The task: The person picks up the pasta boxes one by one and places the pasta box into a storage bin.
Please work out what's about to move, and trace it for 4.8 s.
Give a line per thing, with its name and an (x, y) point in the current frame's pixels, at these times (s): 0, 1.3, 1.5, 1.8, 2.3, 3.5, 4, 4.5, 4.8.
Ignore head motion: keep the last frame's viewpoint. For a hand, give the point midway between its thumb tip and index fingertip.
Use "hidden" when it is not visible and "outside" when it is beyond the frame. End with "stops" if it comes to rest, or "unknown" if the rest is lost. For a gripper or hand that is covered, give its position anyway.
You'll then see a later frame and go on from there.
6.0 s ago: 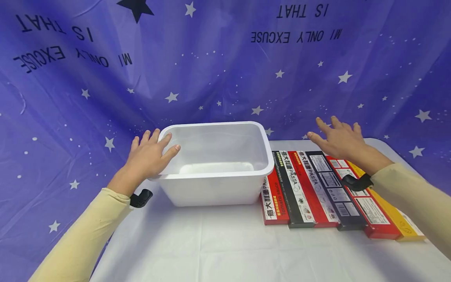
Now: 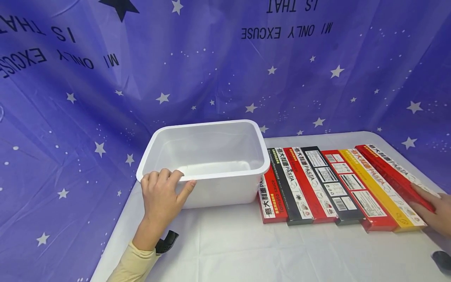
red pasta box with white title stripe: hidden (370, 141) (357, 134) (338, 126) (305, 119) (241, 132) (230, 142) (218, 149) (213, 153)

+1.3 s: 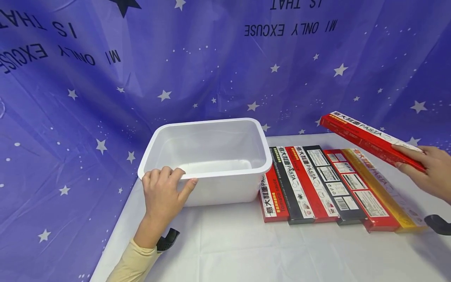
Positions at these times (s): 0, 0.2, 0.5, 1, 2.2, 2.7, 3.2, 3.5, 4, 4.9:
red pasta box with white title stripe: (373, 141) (361, 134) (342, 126) (309, 118) (244, 131) (232, 140) (220, 148) (216, 151) (207, 153) (208, 156)
right hand: (402, 156) (388, 149) (368, 138) (337, 130) (267, 131) (247, 135) (232, 140) (227, 144) (221, 150) (225, 152)

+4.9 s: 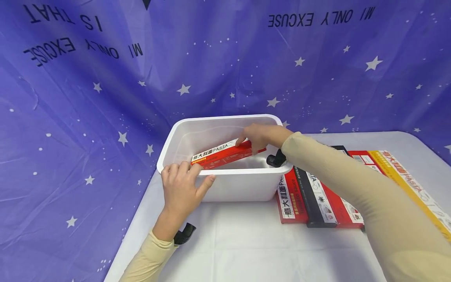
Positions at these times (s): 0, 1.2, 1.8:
right hand: (244, 149) (246, 141) (247, 138)

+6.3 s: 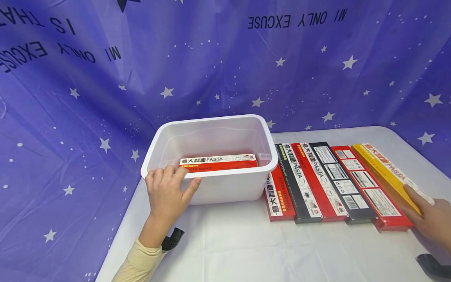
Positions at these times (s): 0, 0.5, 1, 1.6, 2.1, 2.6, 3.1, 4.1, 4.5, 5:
yellow pasta box: (391, 176) (393, 174) (389, 158) (359, 131) (320, 115) (270, 115) (234, 123) (203, 147) stops
right hand: (409, 201) (412, 189) (411, 170) (382, 145) (344, 128) (294, 123) (256, 127) (217, 144) (217, 146) (220, 147)

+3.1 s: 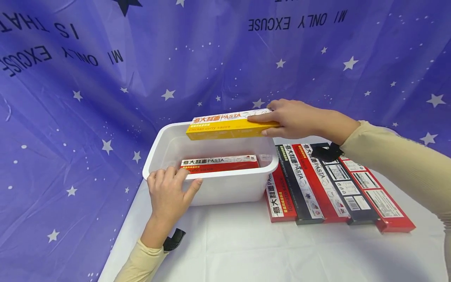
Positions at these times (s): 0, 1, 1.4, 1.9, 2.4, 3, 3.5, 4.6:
yellow pasta box: (234, 125) (203, 148) (204, 150) (205, 151) (207, 152) (217, 160) stops
right hand: (256, 128) (218, 145) (218, 148) (221, 148) (225, 149) (228, 143) (233, 135) (368, 157)

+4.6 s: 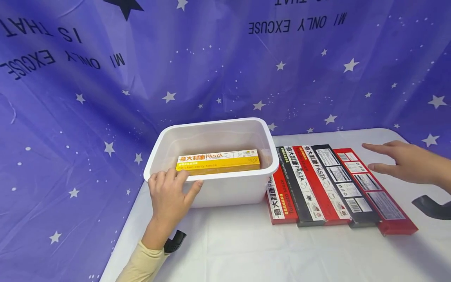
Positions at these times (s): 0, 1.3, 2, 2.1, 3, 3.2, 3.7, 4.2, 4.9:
red pasta box with white label panels: (373, 190) (367, 183) (372, 182) (373, 182) (377, 180) (380, 174) (362, 146) (330, 126) (274, 124)
right hand: (368, 159) (374, 201) (383, 202) (386, 206) (392, 198) (394, 191) (381, 161) (352, 141) (297, 134)

